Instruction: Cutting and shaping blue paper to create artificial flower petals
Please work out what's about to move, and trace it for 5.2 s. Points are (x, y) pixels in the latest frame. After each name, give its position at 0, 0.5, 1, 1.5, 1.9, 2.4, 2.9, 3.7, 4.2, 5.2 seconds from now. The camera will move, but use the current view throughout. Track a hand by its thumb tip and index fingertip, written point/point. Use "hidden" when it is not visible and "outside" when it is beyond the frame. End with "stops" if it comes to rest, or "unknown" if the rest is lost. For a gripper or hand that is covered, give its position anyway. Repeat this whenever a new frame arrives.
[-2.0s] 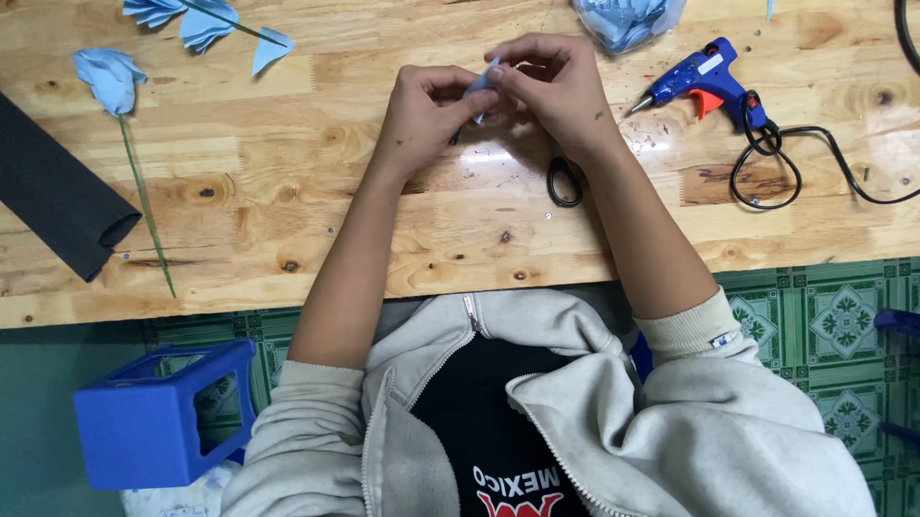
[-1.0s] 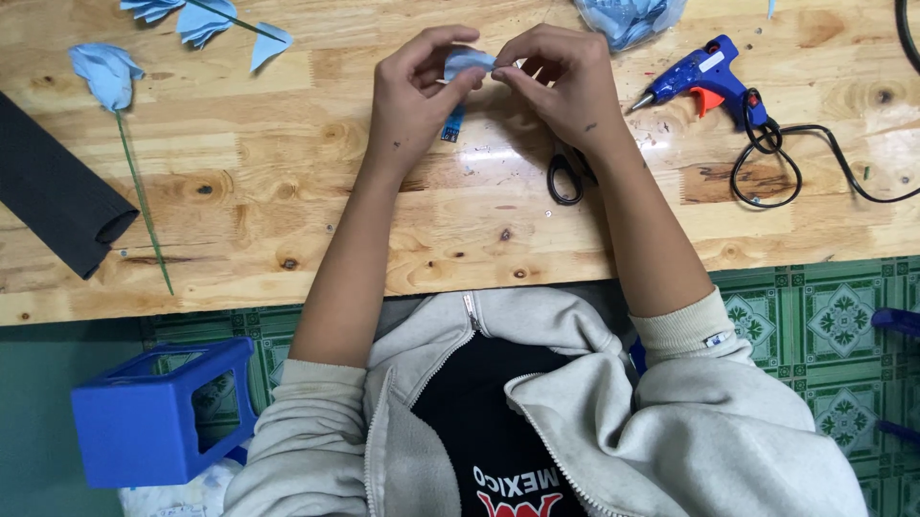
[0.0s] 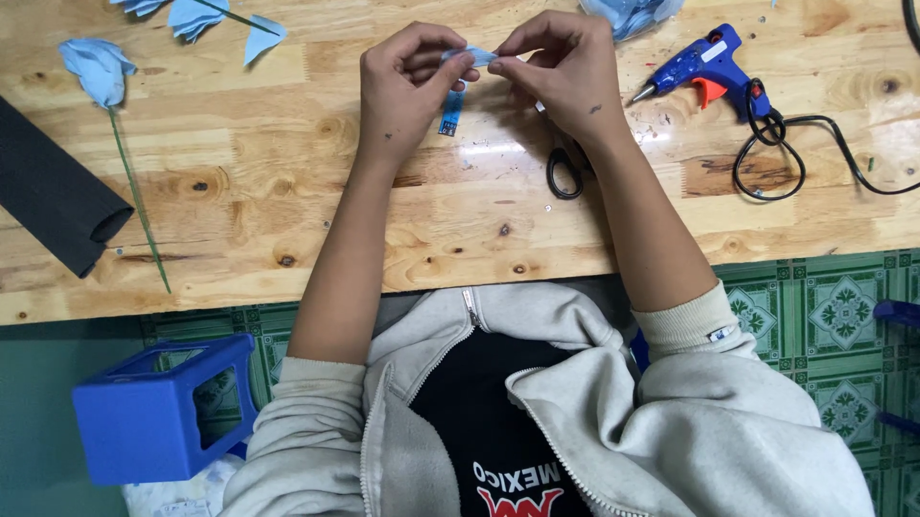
light blue paper petal: (471, 57) (475, 58) (469, 45) (471, 46) (493, 58) (436, 26) (481, 57) (564, 68) (613, 74) (659, 51)
clear plastic bag of blue petals: (632, 14) (632, 14) (632, 14) (632, 14) (632, 14) (632, 14) (632, 14) (632, 14) (632, 14) outside
blue lighter: (451, 113) (451, 113) (451, 113) (451, 113) (451, 113) (451, 113) (451, 113) (465, 90) hidden hidden
left hand: (475, 56)/(465, 47) (464, 56)/(464, 47) (470, 55)/outside (462, 52)/(451, 17) (475, 65)/(470, 32) (418, 29)/(401, 4) (465, 61)/(456, 30) (476, 88)/(469, 86) (587, 6)/outside outside
right hand: (482, 63)/(502, 58) (490, 61)/(502, 45) (490, 59)/(500, 42) (492, 56)/(503, 46) (482, 70)/(488, 41) (508, 45)/(513, 15) (485, 72)/(485, 53) (590, 8)/outside (620, 82)/(619, 70) (646, 57)/(650, 52)

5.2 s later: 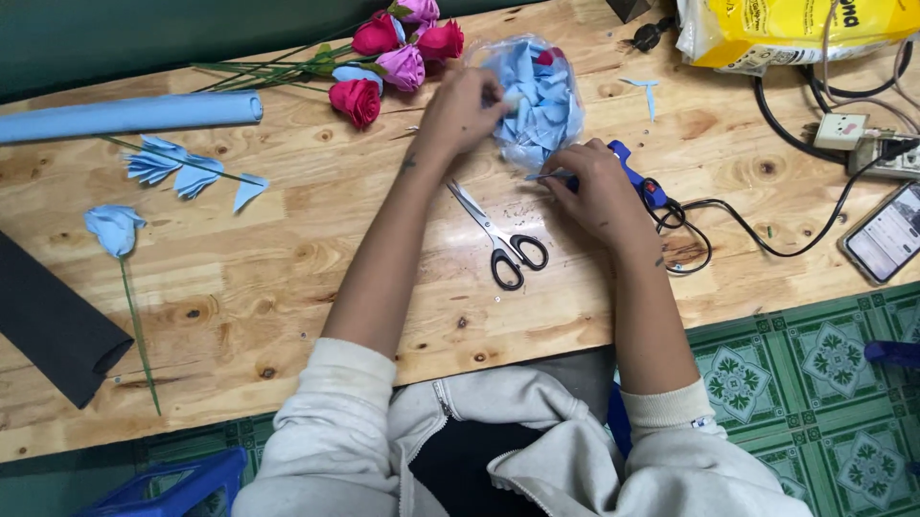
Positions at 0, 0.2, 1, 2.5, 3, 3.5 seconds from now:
light blue paper petal: (552, 175) hidden hidden (471, 192) (485, 181) (487, 183)
clear plastic bag of blue petals: (535, 103) (526, 103) (548, 105) (500, 105) (511, 96) (507, 99)
left hand: (514, 108)/(503, 104) (485, 103)/(476, 101) (518, 134)/(515, 81) (434, 111)/(422, 65) (381, 125)/(342, 81) (361, 155)/(354, 122)
right hand: (544, 180)/(545, 177) (555, 175)/(553, 171) (574, 173)/(580, 162) (471, 196)/(480, 189) (493, 184)/(495, 178) (491, 187)/(498, 178)

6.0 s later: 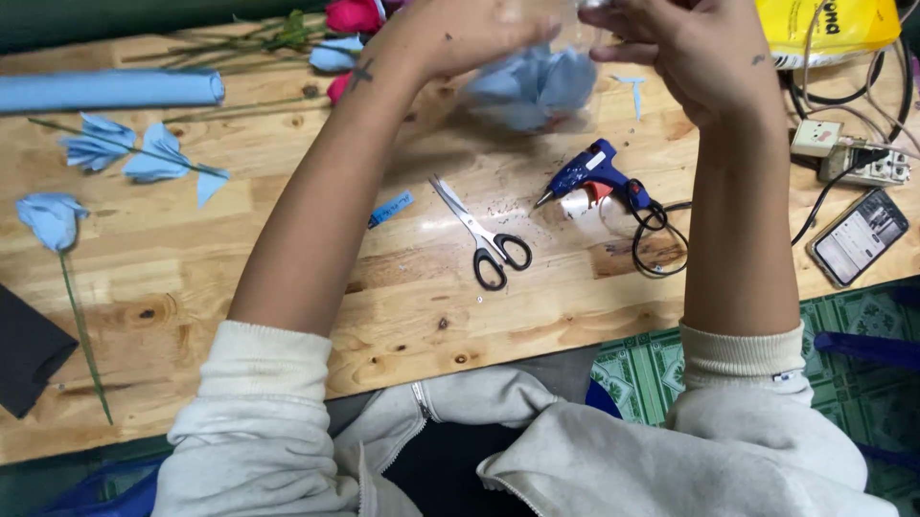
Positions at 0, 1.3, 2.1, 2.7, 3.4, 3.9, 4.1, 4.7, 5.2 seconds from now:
light blue paper petal: hidden (571, 126) (560, 101) (578, 88) (593, 79) (618, 64) (605, 72) stops
clear plastic bag of blue petals: (532, 83) (528, 123) (511, 115) (529, 127) (517, 119) (540, 126) stops
bunch of blue paper petals: hidden hidden (479, 121) (497, 92) (289, 124) (273, 128) stops
left hand: (559, 27)/(525, 9) (514, 165)/(507, 79) (496, 140)/(473, 142) (495, 102)/(495, 95) (314, 112)/(265, 46) (541, 143)/(540, 88) (509, 130)/(508, 115) (539, 129)/(539, 95) (532, 120)/(533, 100)
right hand: outside (569, 127)/(564, 123) (559, 103)/(557, 102) (580, 88)/(579, 88) (590, 81)/(591, 79) (615, 70)/(613, 67) stops

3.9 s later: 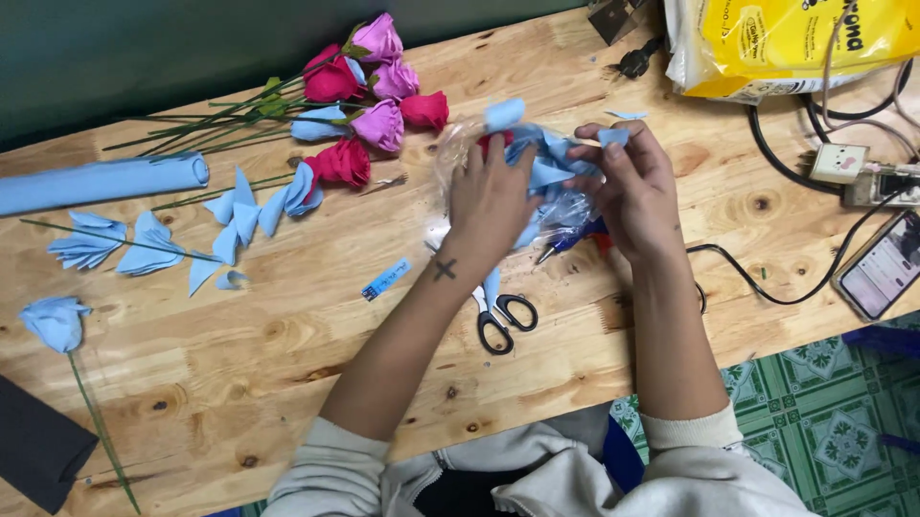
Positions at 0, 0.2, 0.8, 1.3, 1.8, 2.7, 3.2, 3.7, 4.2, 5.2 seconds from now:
light blue paper petal: (612, 136) (599, 145) (600, 143) (606, 140) (597, 145) (595, 146) (566, 201) (456, 317) (445, 312) (440, 303)
clear plastic bag of blue petals: (535, 184) (535, 184) (544, 183) (537, 180) (532, 177) (529, 178) (516, 192) stops
small pale paper petal: hidden hidden hidden hidden hidden hidden (436, 240) (397, 323) (392, 318) (422, 312)
left hand: (537, 201)/(532, 146) (502, 192)/(499, 177) (534, 187)/(531, 152) (526, 183)/(524, 162) (498, 193)/(502, 181) (512, 145)/(508, 152) (447, 250)/(455, 225) (388, 320)/(409, 309) (367, 310)/(406, 301) (413, 298)/(425, 280)
right hand: (610, 145)/(607, 138) (596, 150)/(598, 148) (597, 148)/(598, 146) (603, 145)/(603, 144) (594, 150)/(595, 145) (597, 156)/(597, 152) (560, 212)/(560, 205) (456, 322)/(466, 313) (443, 325)/(451, 312) (439, 305)/(447, 304)

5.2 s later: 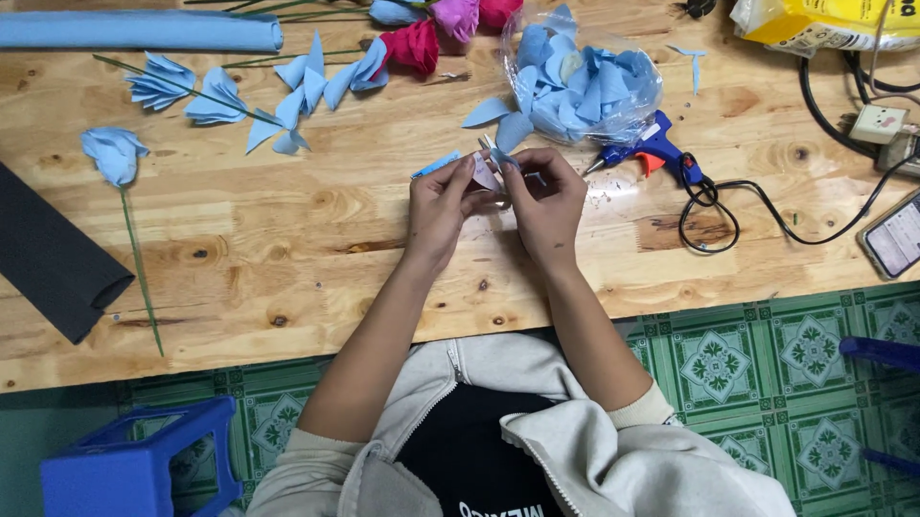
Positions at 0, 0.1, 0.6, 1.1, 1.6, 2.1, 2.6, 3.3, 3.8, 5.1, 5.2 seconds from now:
light blue paper petal: (505, 159) (504, 163) (489, 170) (488, 167) (494, 159) (499, 160) (500, 172) (499, 173) (499, 174) (497, 184) (498, 185)
left hand: (476, 159)/(488, 149) (478, 160)/(487, 152) (481, 166)/(494, 158) (481, 161)/(489, 148) (490, 172)/(489, 148) (497, 178)/(493, 151) (493, 177)/(494, 152) (491, 175)/(494, 154) (489, 176)/(496, 157) (482, 169)/(482, 161) (483, 169)/(483, 164)
right hand: (504, 161)/(511, 162) (501, 162)/(511, 163) (497, 176)/(493, 172) (490, 177)/(496, 170) (500, 167)/(506, 157) (506, 163)/(513, 164) (503, 166)/(509, 168) (505, 167)/(510, 169) (504, 168)/(511, 169) stops

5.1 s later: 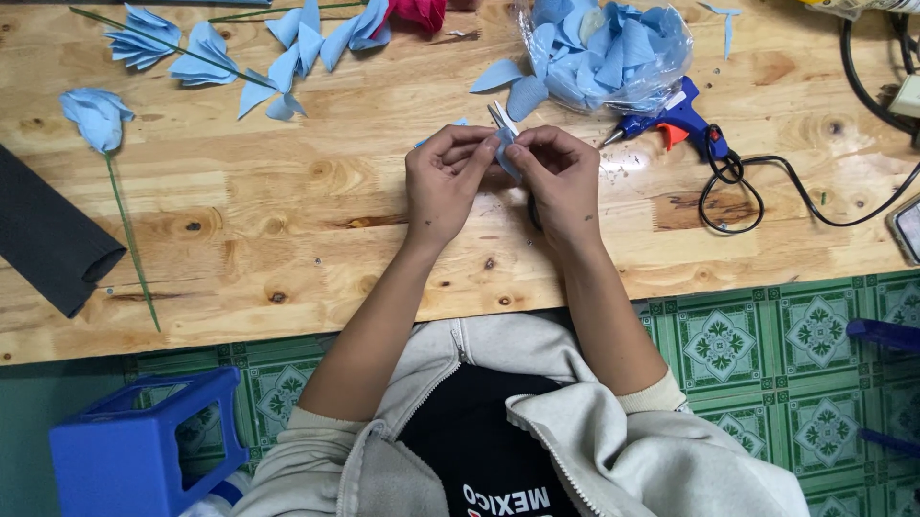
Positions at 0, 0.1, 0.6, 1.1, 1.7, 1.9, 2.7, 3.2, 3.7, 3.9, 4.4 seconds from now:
light blue paper petal: (507, 157) (508, 157) (500, 158) (505, 165) (512, 148) (508, 147) stops
right hand: (507, 145)/(515, 143) (508, 144)/(517, 142) (506, 152)/(500, 152) (504, 163)/(510, 148) (519, 136)/(527, 123) (518, 138)/(528, 130) (509, 140)/(519, 142) stops

